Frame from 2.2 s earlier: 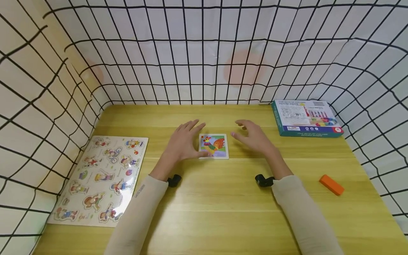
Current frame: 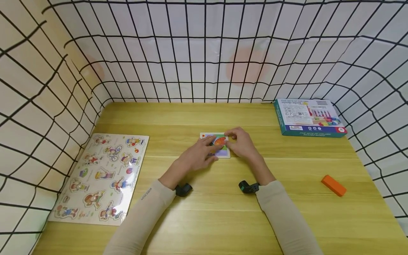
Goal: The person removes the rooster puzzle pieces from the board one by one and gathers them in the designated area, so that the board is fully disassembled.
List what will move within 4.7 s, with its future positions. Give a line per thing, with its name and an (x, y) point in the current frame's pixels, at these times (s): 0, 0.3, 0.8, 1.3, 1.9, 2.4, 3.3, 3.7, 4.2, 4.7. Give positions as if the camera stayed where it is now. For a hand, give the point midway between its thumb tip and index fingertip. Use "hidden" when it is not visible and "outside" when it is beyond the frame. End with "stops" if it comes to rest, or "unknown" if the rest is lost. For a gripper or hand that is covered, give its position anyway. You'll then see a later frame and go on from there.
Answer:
green and red rooster tail puzzle piece: (222, 138) (222, 138) (222, 138) (222, 138) (221, 138) (221, 137) (222, 135) (238, 132) (256, 132) (263, 134)
right hand: (228, 139) (228, 139) (228, 139) (228, 138) (229, 136) (226, 137) (228, 134) (243, 130) (261, 130) (268, 133)

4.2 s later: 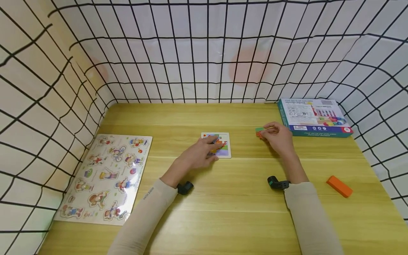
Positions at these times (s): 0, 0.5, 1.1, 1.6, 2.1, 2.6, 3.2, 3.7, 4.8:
green and red rooster tail puzzle piece: (259, 132) (266, 134) stops
right hand: (264, 130) (271, 134) (271, 135) (259, 132) (234, 132) (225, 135) (222, 136) stops

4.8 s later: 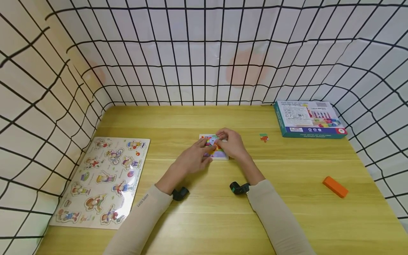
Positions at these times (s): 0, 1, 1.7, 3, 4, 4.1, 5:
light blue puzzle piece: (214, 138) (224, 136) (248, 136) (252, 138) stops
left hand: (217, 152) (217, 152) (217, 152) (217, 152) (214, 159) stops
right hand: (219, 138) (230, 134) (253, 134) (260, 127) (229, 134) (226, 134) (214, 137)

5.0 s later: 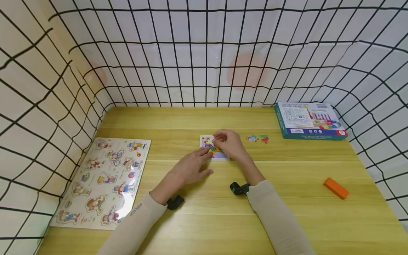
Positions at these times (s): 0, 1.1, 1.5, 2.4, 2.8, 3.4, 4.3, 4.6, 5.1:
rooster head puzzle piece: (207, 141) (207, 141) (206, 141) (208, 139) (208, 139) (219, 137) (241, 136) stops
right hand: (215, 138) (212, 142) (211, 141) (212, 138) (213, 137) (223, 135) (245, 134) stops

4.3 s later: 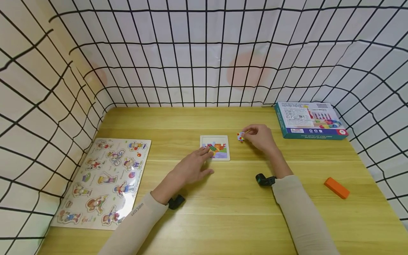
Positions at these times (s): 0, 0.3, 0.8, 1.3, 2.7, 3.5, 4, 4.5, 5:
right hand: (245, 133) (246, 134) (245, 136) (246, 133) (227, 144) (224, 145) stops

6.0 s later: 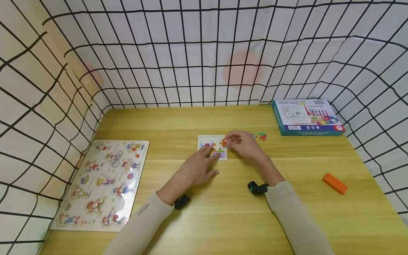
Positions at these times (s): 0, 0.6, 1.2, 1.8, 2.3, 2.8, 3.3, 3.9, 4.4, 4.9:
orange and green puzzle piece: (224, 143) (247, 142) (264, 144) stops
right hand: (228, 142) (253, 141) (270, 142) (270, 144) (270, 143) (266, 136) (245, 134) (230, 137) (222, 140) (218, 142)

